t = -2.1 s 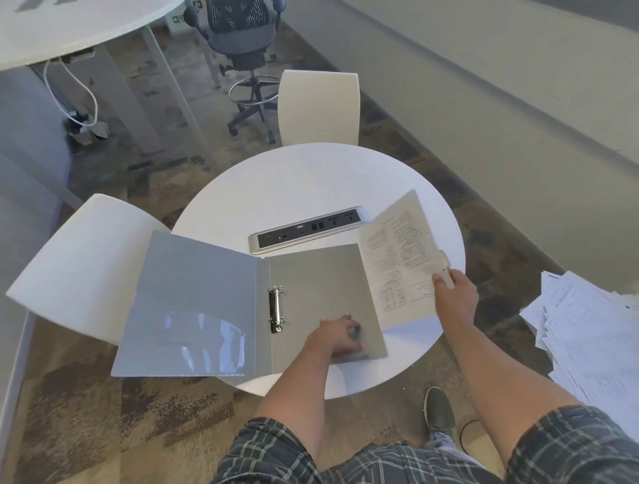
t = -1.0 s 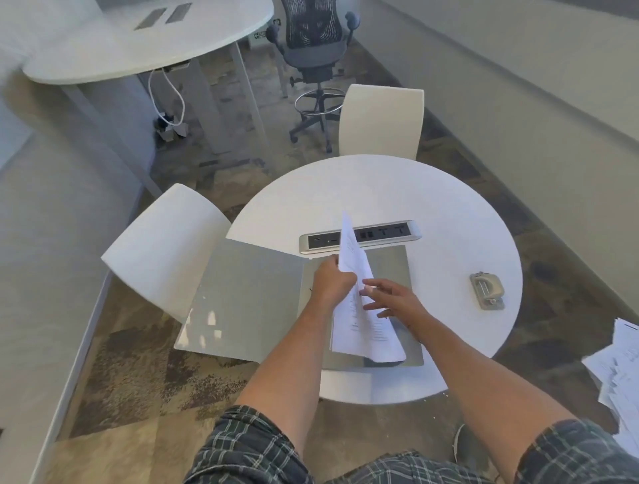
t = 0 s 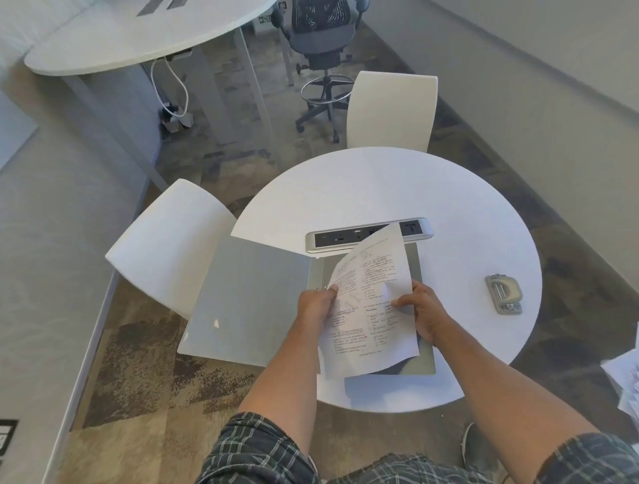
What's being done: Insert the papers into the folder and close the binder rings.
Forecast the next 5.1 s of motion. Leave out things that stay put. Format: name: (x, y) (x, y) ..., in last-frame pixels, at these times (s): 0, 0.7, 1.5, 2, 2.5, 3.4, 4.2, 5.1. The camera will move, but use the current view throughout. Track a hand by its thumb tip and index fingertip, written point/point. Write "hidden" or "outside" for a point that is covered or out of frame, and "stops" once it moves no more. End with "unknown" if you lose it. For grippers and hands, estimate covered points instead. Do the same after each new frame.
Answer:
left hand: (337, 287)/(332, 299) (329, 286)/(325, 292) (331, 285)/(326, 286) (328, 284)/(327, 286) (334, 291)/(325, 285) (327, 319)/(324, 305) (330, 321)/(327, 310) (342, 309)/(320, 303)
right hand: (393, 308)/(386, 290) (398, 306)/(398, 311) (393, 318)/(403, 319) (395, 315)/(405, 316) (393, 320)/(405, 313) (397, 322)/(404, 313) (395, 323)/(412, 300) (374, 325)/(396, 287)

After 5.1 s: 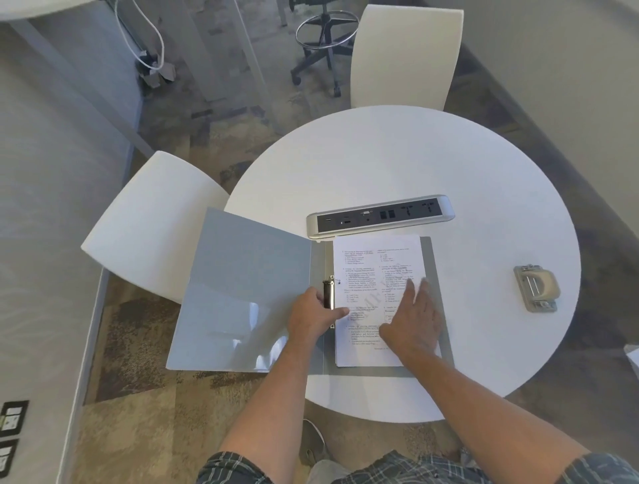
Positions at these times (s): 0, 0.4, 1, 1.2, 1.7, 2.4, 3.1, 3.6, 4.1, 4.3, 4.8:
grey ring binder folder: (316, 301) (316, 301) (316, 301) (316, 301) (316, 301) (316, 301) (322, 311) (324, 312) (325, 317) stops
printed punched paper sheets: (383, 299) (382, 298) (382, 296) (383, 296) (382, 295) (383, 295) (381, 296) (366, 297) (321, 302) (309, 307) (294, 310)
left hand: (350, 309)/(325, 301) (345, 317)/(325, 319) (345, 317)/(327, 319) (347, 317)/(331, 326) (348, 317)/(331, 326) (343, 316)/(330, 327) (357, 332)/(342, 328) (357, 324)/(329, 317) (324, 277)/(300, 296) (293, 306)/(294, 311) (254, 318)/(259, 314)
right hand: (387, 326)/(412, 282) (350, 320)/(343, 273) (343, 316)/(341, 276) (344, 318)/(339, 278) (351, 326)/(336, 280) (357, 312)/(353, 281) (418, 324)/(443, 313) (368, 316)/(373, 311) (318, 329)/(321, 330) (308, 338)/(303, 335) (331, 354)/(328, 311)

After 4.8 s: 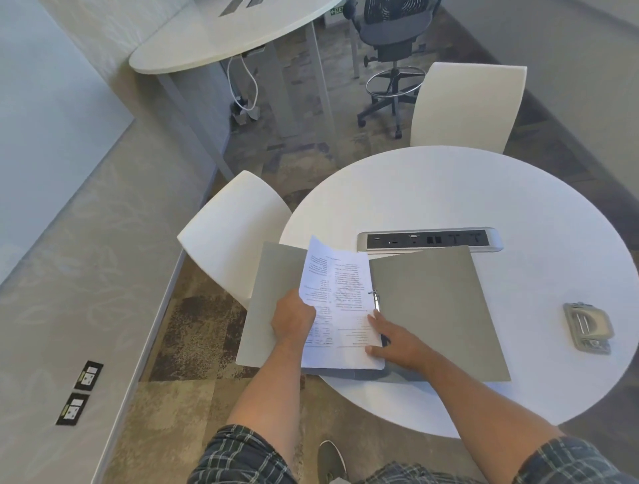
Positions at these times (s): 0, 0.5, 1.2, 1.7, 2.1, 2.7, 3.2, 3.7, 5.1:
printed punched paper sheets: (338, 308) (341, 310) (392, 301) (422, 308) (423, 313) stops
left hand: (305, 306)/(309, 304) (313, 301)/(308, 304) (399, 287)/(407, 303) (394, 313)/(393, 322) (364, 331)/(368, 326) (375, 324)/(374, 325) (379, 321)/(379, 323) (383, 331)/(386, 327) (378, 332)/(377, 335)
right hand: (367, 351)/(368, 315) (365, 352)/(368, 332) (408, 297)/(396, 296) (461, 316)/(459, 317) (454, 331)/(458, 300) (410, 359)/(388, 336) (410, 351)/(392, 331) (393, 337)/(386, 318) (394, 330)/(391, 325)

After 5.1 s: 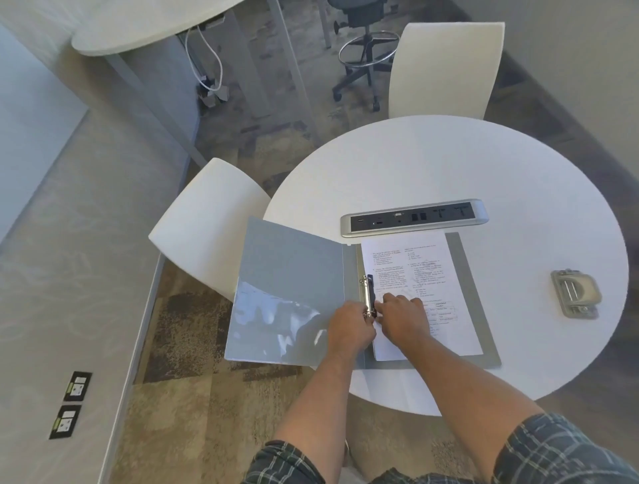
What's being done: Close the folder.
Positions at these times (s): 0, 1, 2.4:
grey ring binder folder: (355, 299) (394, 306) (434, 310)
left hand: (368, 319)/(367, 322) (365, 230)/(361, 243) (398, 336)/(386, 302)
right hand: (384, 314)/(381, 309) (392, 297)/(391, 287) (461, 326)/(469, 293)

